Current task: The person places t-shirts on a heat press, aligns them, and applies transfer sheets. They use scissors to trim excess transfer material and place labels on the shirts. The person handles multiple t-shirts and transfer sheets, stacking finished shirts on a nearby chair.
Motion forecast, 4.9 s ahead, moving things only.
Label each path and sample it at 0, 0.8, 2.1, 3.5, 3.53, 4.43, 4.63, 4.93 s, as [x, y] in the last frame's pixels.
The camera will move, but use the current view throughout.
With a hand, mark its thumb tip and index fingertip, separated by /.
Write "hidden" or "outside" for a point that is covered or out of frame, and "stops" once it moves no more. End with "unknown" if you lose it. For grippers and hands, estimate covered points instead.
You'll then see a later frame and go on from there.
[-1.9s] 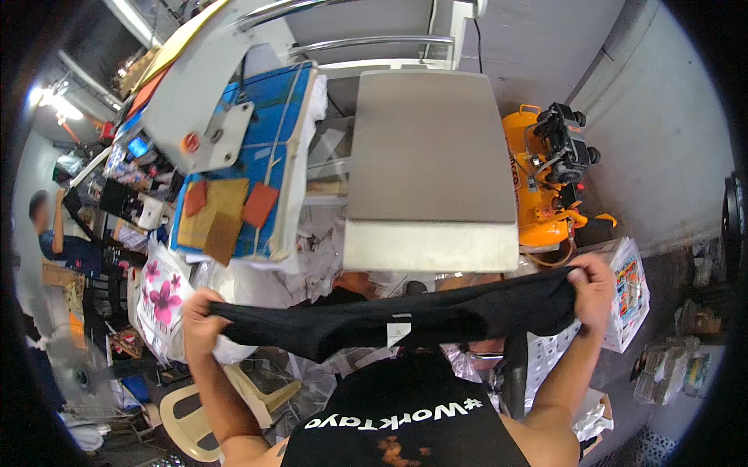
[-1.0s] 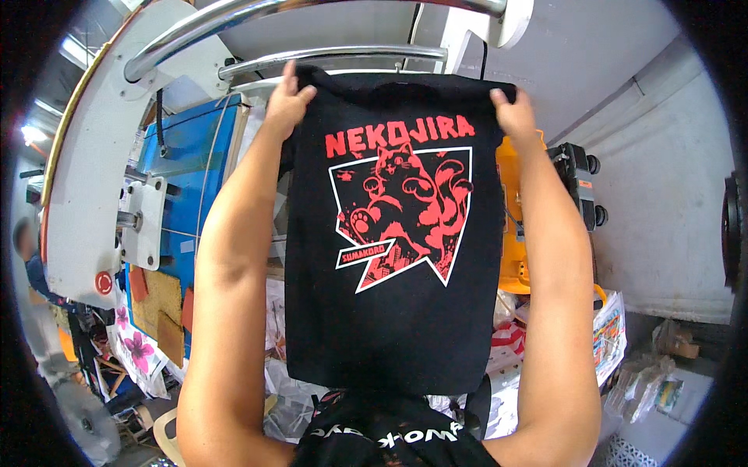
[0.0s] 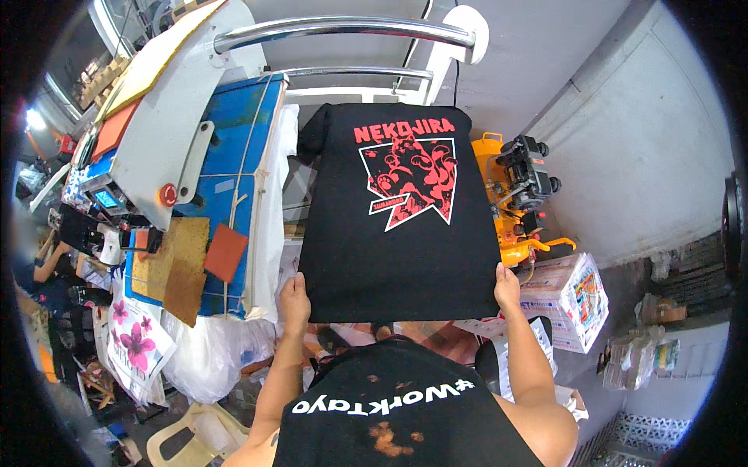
black t-shirt with red cat print: [400, 210] [410, 232] [125, 323] stops
blue and white heat press head: [205, 175] [201, 171] [418, 141] hidden hidden hidden hidden [414, 163]
white t-shirt with car print: [280, 187] [280, 187] [243, 202] [140, 320] [133, 347] outside outside outside
left hand: [299, 275]/[302, 286] [156, 214]/[146, 214] [168, 288]/[164, 284] [129, 404]/[123, 390] [136, 429]/[127, 415] outside outside [219, 446]/[218, 446]
right hand: [501, 264]/[497, 273] [386, 295]/[400, 266] [485, 172]/[525, 172] [92, 171]/[99, 170] [73, 200]/[79, 198] outside/[202, 466] [120, 452]/[117, 445] [70, 368]/[71, 360]

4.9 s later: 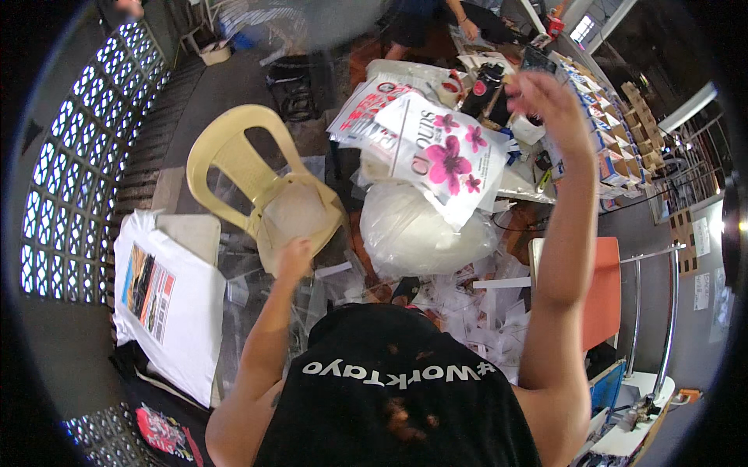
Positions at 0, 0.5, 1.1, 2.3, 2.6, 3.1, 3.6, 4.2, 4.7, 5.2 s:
plain white t-shirt: hidden [376, 136] [409, 51] [517, 321] [540, 315] [585, 296] [590, 297] [551, 299] [539, 302] [525, 303]
left hand: [306, 250]/[303, 244] [388, 152]/[370, 146] [420, 50]/[419, 41] [549, 252]/[555, 256] [549, 221]/[558, 225] [586, 198]/[586, 185] [613, 225]/[615, 218] [553, 219]/[550, 222] [525, 212]/[520, 216] [515, 208]/[511, 205]
right hand: [515, 95]/[507, 92] [454, 291]/[453, 291] [462, 276]/[463, 275] [502, 401]/[505, 398] [537, 404]/[540, 403] [591, 405]/[586, 408] [625, 354]/[624, 363] [558, 373]/[548, 370] [531, 389]/[524, 385] [552, 438]/[557, 449]

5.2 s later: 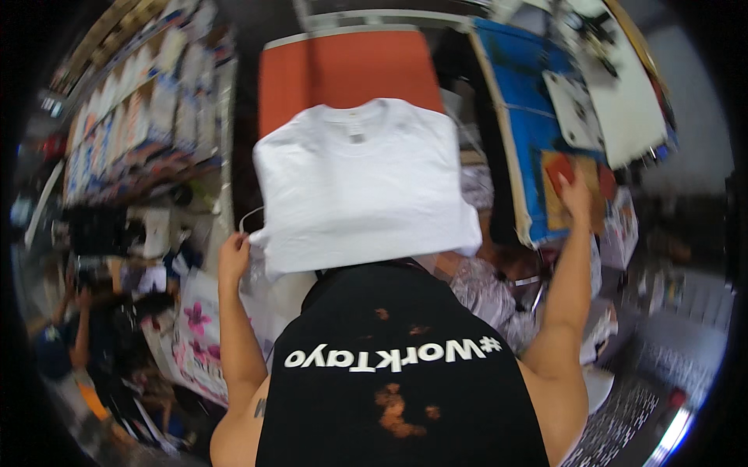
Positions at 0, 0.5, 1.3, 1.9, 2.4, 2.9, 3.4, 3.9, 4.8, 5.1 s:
small red rubber pad: [560, 172] [357, 181] hidden hidden hidden hidden hidden hidden hidden hidden
left hand: [247, 242]/[245, 240] [333, 191]/[337, 171] [327, 122]/[327, 110] [339, 124]/[335, 116] [336, 121]/[333, 113] [333, 143]/[328, 138] [333, 122]/[328, 120] [343, 119]/[337, 115] [357, 162]/[346, 125] [266, 140]/[263, 119]
right hand: [561, 171]/[578, 161] [364, 188]/[367, 176] [359, 124]/[357, 115] [548, 159]/[557, 159] [610, 200]/[612, 202] [379, 135]/[380, 129] [382, 120]/[381, 114] [372, 115]/[371, 112] [366, 151]/[363, 134] [353, 136]/[363, 121]

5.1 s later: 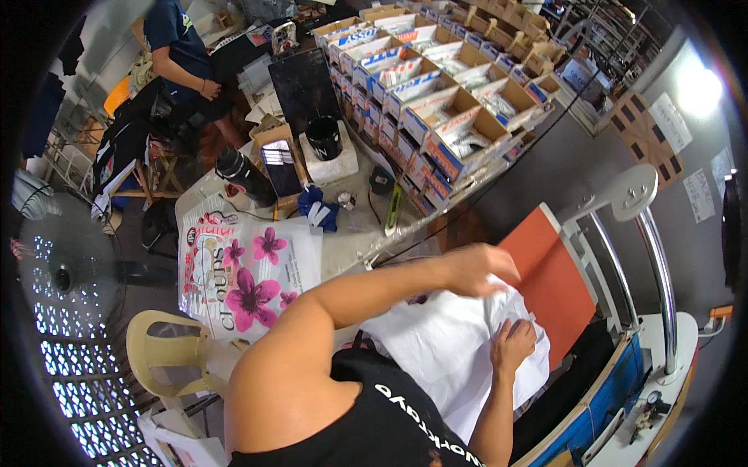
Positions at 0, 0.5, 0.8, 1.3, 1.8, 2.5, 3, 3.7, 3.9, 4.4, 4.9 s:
left hand: [498, 287]/[513, 275] [361, 47]/[365, 46] [362, 62]/[369, 60] [377, 52]/[366, 41] [375, 48]/[368, 39] [373, 53]/[372, 41] [422, 55]/[402, 59] [381, 35]/[389, 33] [370, 46]/[387, 47] [372, 50]/[376, 45] [425, 58]/[400, 60]

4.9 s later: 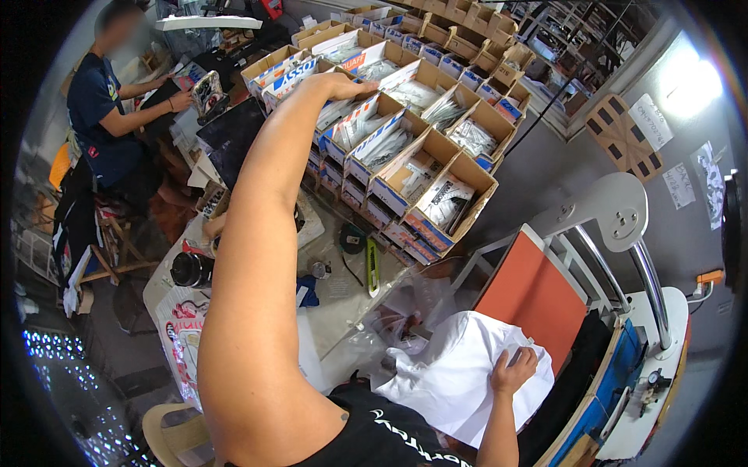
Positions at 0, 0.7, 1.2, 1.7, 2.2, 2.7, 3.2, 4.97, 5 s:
left hand: [378, 88]/[346, 89] [329, 108]/[317, 99] [318, 98]/[317, 99] [306, 101]/[315, 100] [310, 99]/[317, 94] [311, 92]/[312, 80] [327, 72]/[309, 79] [336, 85]/[335, 92] [336, 86]/[334, 91]

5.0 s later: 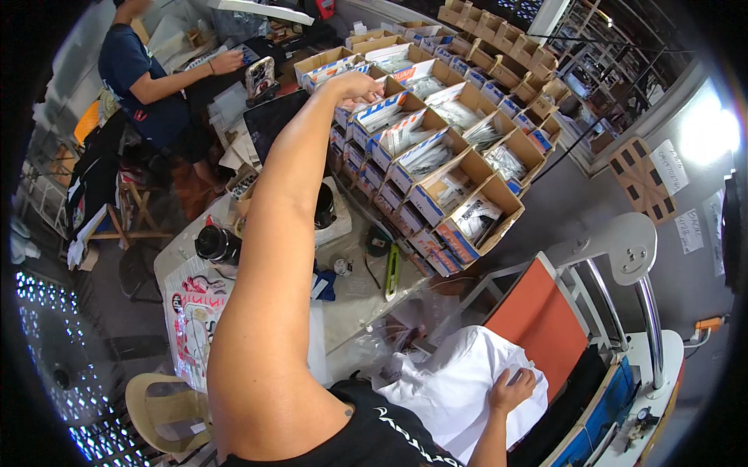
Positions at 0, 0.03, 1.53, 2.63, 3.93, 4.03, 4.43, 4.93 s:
plain white t-shirt: [462, 388] [462, 388] [460, 385] [484, 379] stops
small label transfer: hidden hidden [374, 77] [478, 393] [473, 395] stops
left hand: [384, 90]/[382, 96] [384, 91]/[381, 95] [374, 82]/[369, 73] [469, 387]/[469, 385] [472, 400]/[474, 391] stops
right hand: [507, 372]/[523, 369] [507, 371]/[523, 369] [506, 368]/[522, 366] [496, 392]/[497, 389] [474, 397]/[475, 397] stops

